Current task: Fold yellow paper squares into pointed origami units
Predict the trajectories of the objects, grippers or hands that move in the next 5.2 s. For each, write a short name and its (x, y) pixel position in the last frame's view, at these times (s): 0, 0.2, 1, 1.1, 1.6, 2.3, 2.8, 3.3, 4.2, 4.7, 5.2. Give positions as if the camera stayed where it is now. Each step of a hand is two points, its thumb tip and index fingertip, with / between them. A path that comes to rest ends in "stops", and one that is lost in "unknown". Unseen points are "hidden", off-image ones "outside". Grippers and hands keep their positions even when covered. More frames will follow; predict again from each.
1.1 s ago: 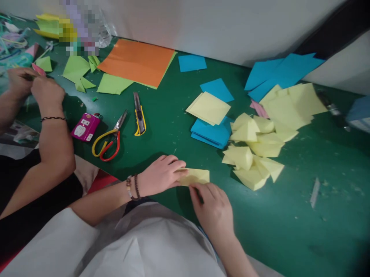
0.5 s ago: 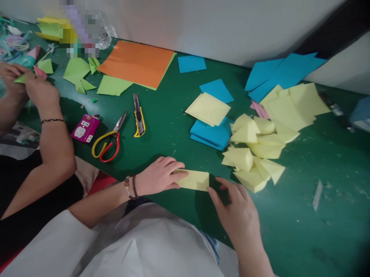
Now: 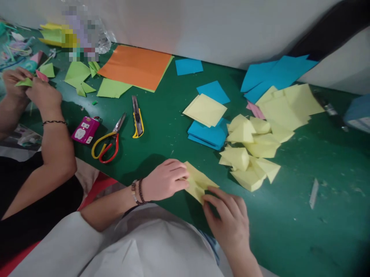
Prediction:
yellow paper square: (198, 183) (196, 179) (194, 173) (194, 173) (194, 173) (194, 173) (194, 173) (194, 173) (196, 173) (196, 175) (198, 177)
left hand: (187, 181)/(188, 184) (181, 184)/(183, 188) (178, 189)/(195, 189) (178, 189)/(194, 188) (178, 188)/(190, 187) (180, 188)/(189, 187) (181, 192)/(192, 186) (183, 196)/(191, 189) (182, 193)/(200, 183) (177, 188)/(199, 183) (180, 196)/(186, 186)
right hand: (206, 197)/(204, 197) (204, 199)/(199, 196) (199, 186)/(199, 186) (199, 186)/(198, 186) (200, 185)/(199, 186) (201, 184)/(199, 186) (200, 185)/(199, 186) (206, 192)/(201, 191) (194, 190)/(193, 197) (203, 195)/(200, 192) (219, 196)/(207, 192)

